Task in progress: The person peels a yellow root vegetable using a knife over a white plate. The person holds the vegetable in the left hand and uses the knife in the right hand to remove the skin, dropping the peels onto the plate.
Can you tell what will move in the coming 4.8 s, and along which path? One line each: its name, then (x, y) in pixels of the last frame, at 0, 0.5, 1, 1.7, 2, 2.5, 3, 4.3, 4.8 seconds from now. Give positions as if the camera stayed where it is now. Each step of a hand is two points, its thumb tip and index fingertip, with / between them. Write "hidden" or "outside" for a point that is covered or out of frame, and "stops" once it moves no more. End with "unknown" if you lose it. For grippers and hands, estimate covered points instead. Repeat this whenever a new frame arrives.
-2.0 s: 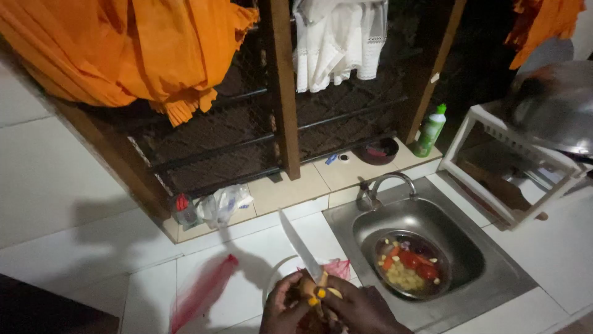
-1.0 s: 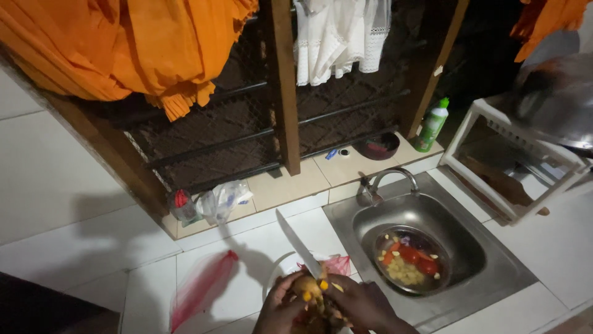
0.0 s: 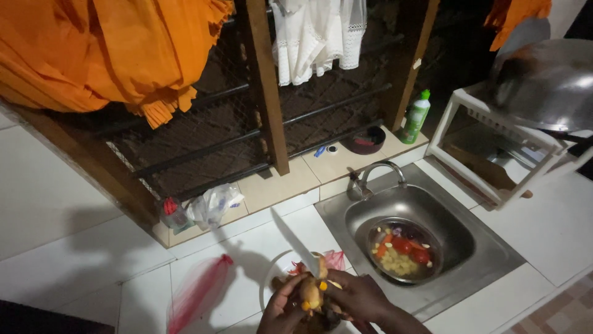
large kitchen knife: (307, 258) (305, 260) (292, 267) (337, 268) (324, 260) (310, 265) (309, 266) (303, 272) (311, 272)
yellow-fleshed potato: (310, 292) (307, 289) (295, 288) (287, 285) (290, 285) (302, 289) (304, 288) (294, 285) (302, 295)
left hand: (311, 303)/(307, 275) (314, 307)/(304, 270) (302, 289)/(288, 273) (278, 294)/(288, 275) (283, 295)/(278, 277) (293, 305)/(299, 271) (306, 303)/(298, 271) (282, 287)/(291, 276) (295, 311)/(292, 283)
right hand: (323, 283)/(317, 281) (318, 297)/(315, 292) (306, 277)/(312, 285) (336, 268)/(331, 269) (342, 271)/(340, 270) (314, 299)/(310, 276) (312, 296)/(313, 292) (313, 271)/(306, 285) (308, 302)/(302, 295)

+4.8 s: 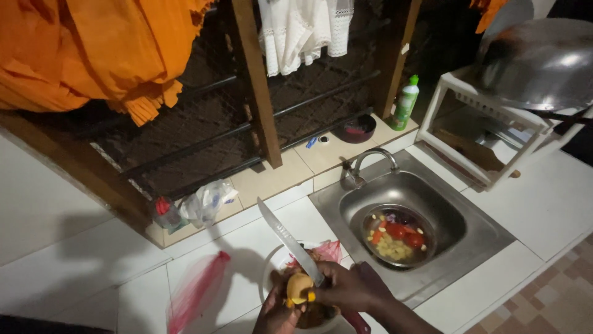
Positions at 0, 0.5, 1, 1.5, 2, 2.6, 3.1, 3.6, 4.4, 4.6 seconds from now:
large kitchen knife: (307, 263) (307, 264) (298, 263) (297, 263) (301, 257) (305, 260) (300, 263) (295, 266) (309, 253) (307, 262)
yellow-fleshed potato: (299, 287) (302, 292) (302, 283) (296, 279) (294, 275) (301, 288) (301, 283) (295, 284) (297, 281) (301, 287)
left hand: (293, 303)/(288, 276) (299, 311)/(297, 275) (303, 298)/(294, 267) (304, 286)/(290, 266) (289, 286)/(284, 265) (300, 306)/(299, 273) (300, 294)/(297, 267) (306, 284)/(300, 265) (299, 299)/(290, 264) (300, 304)/(298, 269)
right hand: (305, 293)/(299, 287) (308, 297)/(307, 286) (310, 279)/(311, 293) (306, 281)/(317, 285) (316, 259)/(316, 267) (305, 294)/(297, 281) (309, 285)/(315, 288) (307, 282)/(323, 290) (308, 277)/(302, 268) (313, 296)/(309, 276)

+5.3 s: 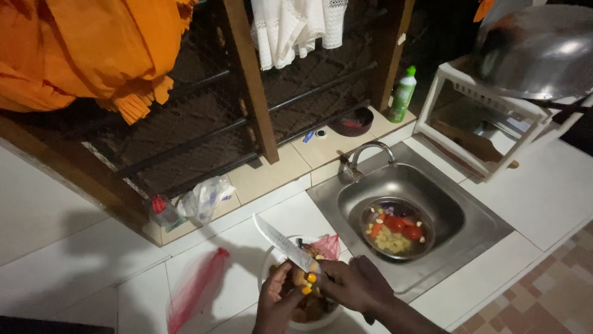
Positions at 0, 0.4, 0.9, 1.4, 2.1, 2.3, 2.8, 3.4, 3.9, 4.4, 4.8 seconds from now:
large kitchen knife: (300, 258) (300, 260) (304, 250) (307, 250) (311, 253) (307, 244) (300, 252) (308, 252) (305, 260) (299, 257) (292, 257)
left hand: (306, 288)/(293, 262) (311, 284)/(295, 261) (307, 284)/(297, 257) (304, 278)/(298, 261) (305, 286)/(307, 264) (314, 297)/(304, 265) (310, 283)/(295, 261) (292, 278)/(291, 258) (296, 301)/(295, 266) (302, 288)/(293, 258) (303, 278)/(292, 259)
right hand: (312, 277)/(317, 286) (313, 277)/(340, 287) (314, 283)/(313, 283) (317, 271)/(321, 276) (319, 269)/(323, 285) (321, 287)/(327, 281) (315, 278)/(318, 286) (317, 241)/(321, 252) (306, 292)/(305, 277) (310, 275)/(313, 278) (320, 270)/(324, 281)

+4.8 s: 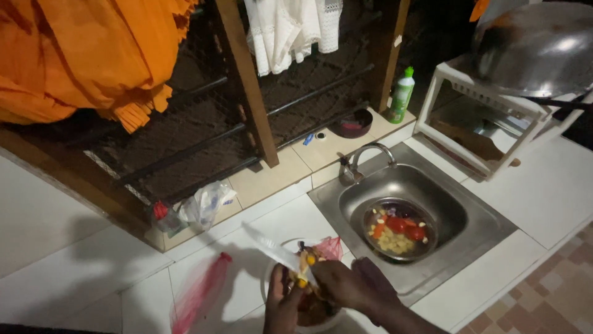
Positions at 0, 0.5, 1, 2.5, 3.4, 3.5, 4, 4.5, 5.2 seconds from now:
large kitchen knife: (291, 261) (303, 256) (290, 260) (302, 257) (296, 264) (294, 264) (270, 276) (302, 296) (337, 271)
yellow-fleshed potato: (296, 277) (299, 278) (295, 278) (281, 278) (294, 280) (297, 280) (303, 297) (309, 294) (322, 291)
left hand: (304, 281)/(293, 263) (305, 294)/(296, 263) (304, 286)/(295, 263) (277, 276)/(281, 267) (294, 278)/(289, 266) (299, 282)/(292, 268) (287, 265)/(296, 267) (284, 270)/(316, 264) (319, 294)/(320, 273)
right hand: (319, 274)/(323, 285) (302, 285)/(297, 275) (300, 278)/(306, 285) (305, 246)/(299, 266) (302, 295)/(307, 291) (305, 296)/(303, 292) (305, 316)/(324, 326) (312, 313)/(324, 332) (321, 308)/(331, 293)

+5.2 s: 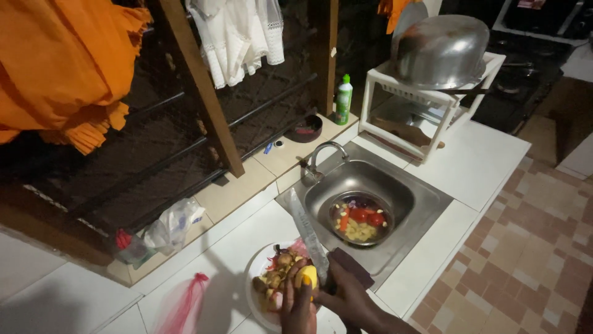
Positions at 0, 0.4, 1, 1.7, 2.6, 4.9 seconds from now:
large kitchen knife: (317, 254) (318, 251) (301, 269) (303, 280) (305, 279) hidden
yellow-fleshed potato: (307, 277) (310, 277) (310, 287) hidden (309, 292) hidden
left hand: (304, 280)/(301, 262) (310, 278)/(307, 260) (279, 271)/(314, 257) (295, 276)/(305, 269) (277, 274)/(311, 273) (268, 308)/(266, 296)
right hand: (309, 290)/(315, 276) (309, 289)/(310, 268) (306, 302)/(304, 296) (318, 291)/(324, 301) (326, 290)/(319, 297) unknown

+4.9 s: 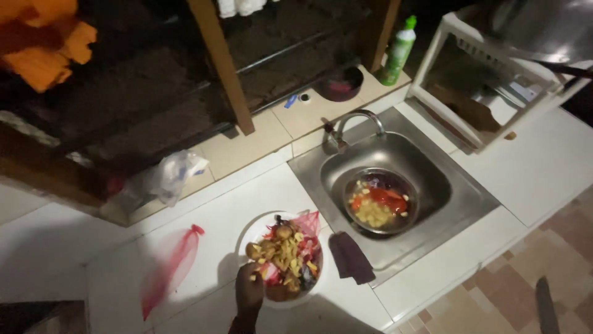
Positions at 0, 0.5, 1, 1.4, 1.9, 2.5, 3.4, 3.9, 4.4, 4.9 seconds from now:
large kitchen knife: hidden hidden hidden (383, 243) (294, 242) (303, 237) (294, 236) (287, 240) stops
small brown potato: (253, 250) (252, 241) (256, 250) (257, 254) (278, 257) (278, 250) (279, 249) (281, 257) stops
left hand: (257, 272)/(256, 261) (271, 252)/(269, 242) (268, 261)/(263, 245) (271, 253)/(280, 256) (286, 252)/(289, 248) (272, 249)/(277, 243) (278, 263)/(273, 238) (275, 263)/(274, 239) (276, 271)/(273, 246) (288, 266)/(272, 249)

